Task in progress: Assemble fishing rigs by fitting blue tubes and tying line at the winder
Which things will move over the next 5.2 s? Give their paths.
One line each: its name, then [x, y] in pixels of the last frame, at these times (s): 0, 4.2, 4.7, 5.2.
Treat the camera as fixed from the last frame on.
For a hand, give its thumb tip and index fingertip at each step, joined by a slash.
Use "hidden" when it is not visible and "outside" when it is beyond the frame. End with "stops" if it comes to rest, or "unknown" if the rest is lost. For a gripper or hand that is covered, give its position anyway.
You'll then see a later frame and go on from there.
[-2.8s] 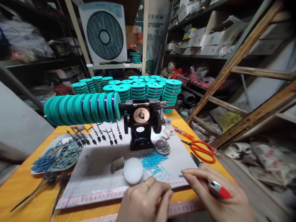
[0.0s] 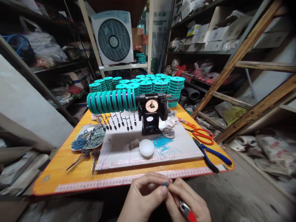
lighter with red top: [187, 212] hidden hidden [196, 204]
small bunch of blue tubes: [166, 184] [167, 197] [169, 201] [169, 202]
left hand: [167, 189]/[168, 185] [172, 198]/[165, 205] [174, 202]/[168, 208] [173, 201]/[166, 210]

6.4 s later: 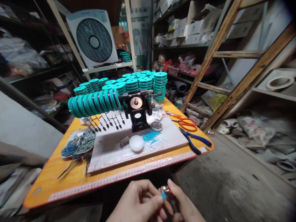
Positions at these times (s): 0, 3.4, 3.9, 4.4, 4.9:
lighter with red top: [169, 194] [147, 153] [138, 147] [167, 166] [174, 119]
round white plastic container: [136, 144] [136, 144] [135, 144] [161, 155] [166, 118]
small bunch of blue tubes: [163, 195] [131, 182] [128, 168] [125, 157] [136, 150]
left hand: [167, 195]/[162, 204] [127, 180]/[134, 180] unknown
right hand: [166, 179]/[168, 206] [143, 152]/[139, 137] [139, 148]/[133, 134] [171, 152]/[164, 134] [170, 123]/[166, 115]

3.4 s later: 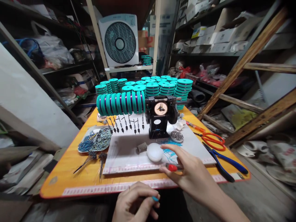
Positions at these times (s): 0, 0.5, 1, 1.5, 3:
lighter with red top: [172, 168] [158, 156] [199, 189] [201, 132] [164, 160]
round white plastic container: [154, 152] [154, 152] [189, 173] [192, 129] [187, 129]
small bunch of blue tubes: [155, 199] [151, 181] [147, 167] [161, 162] hidden
right hand: [166, 165]/[163, 147] [160, 158]/[153, 141] [202, 173]/[195, 150] [196, 135]/[191, 126] [173, 159]/[161, 159]

